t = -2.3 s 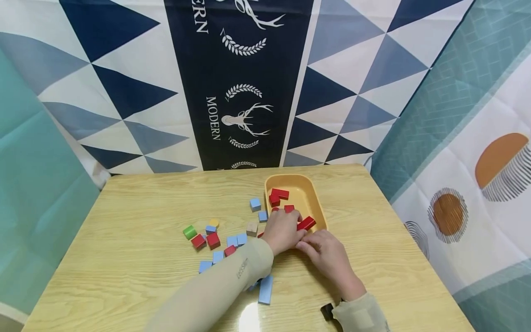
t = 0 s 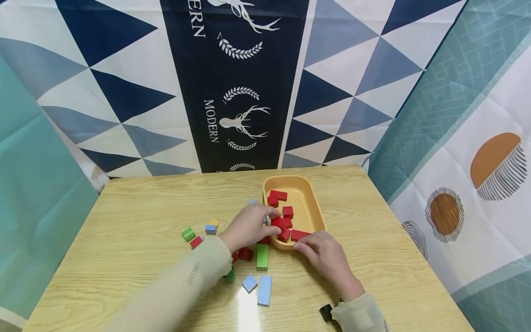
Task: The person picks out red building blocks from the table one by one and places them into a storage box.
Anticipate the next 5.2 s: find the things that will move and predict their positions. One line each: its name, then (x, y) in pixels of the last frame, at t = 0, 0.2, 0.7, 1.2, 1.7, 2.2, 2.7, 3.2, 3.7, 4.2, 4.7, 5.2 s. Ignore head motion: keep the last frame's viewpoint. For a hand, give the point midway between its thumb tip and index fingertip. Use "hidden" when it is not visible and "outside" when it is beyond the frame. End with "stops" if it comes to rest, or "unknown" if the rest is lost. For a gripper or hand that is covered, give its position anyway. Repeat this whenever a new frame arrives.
red pentagon block: (246, 254) (246, 254) (246, 254) (246, 254) (245, 254) (248, 255) (269, 228) (282, 230) (282, 235) stops
left hand: (289, 225) (297, 233) (290, 215) (282, 206) (253, 257) (257, 255) (280, 230) (290, 233) (289, 226) (275, 241) (275, 235) (272, 232)

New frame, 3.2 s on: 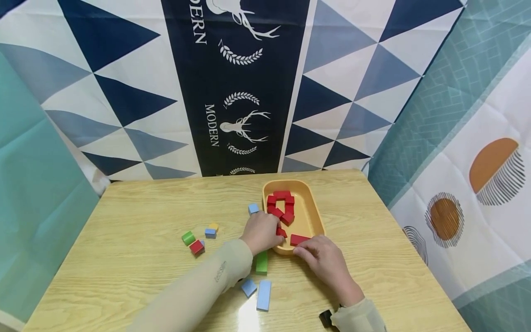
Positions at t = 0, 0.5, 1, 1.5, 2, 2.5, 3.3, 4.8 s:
red triangular block: hidden hidden (266, 243) (265, 239) (262, 238) (294, 231) (297, 223) (297, 223)
red cube block: (232, 261) (232, 261) (232, 261) (232, 261) (232, 261) (232, 261) (232, 261) (285, 225)
left hand: (289, 237) (289, 229) (275, 245) (275, 238) (271, 235) (302, 234) (286, 211) (296, 226)

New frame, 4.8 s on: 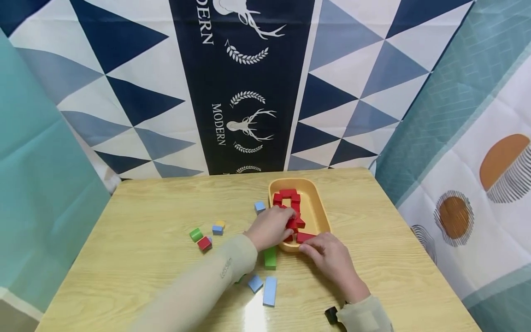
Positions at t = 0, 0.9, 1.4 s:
red cube block: (204, 243) (205, 241) (259, 224)
left hand: (302, 225) (218, 246) (263, 226)

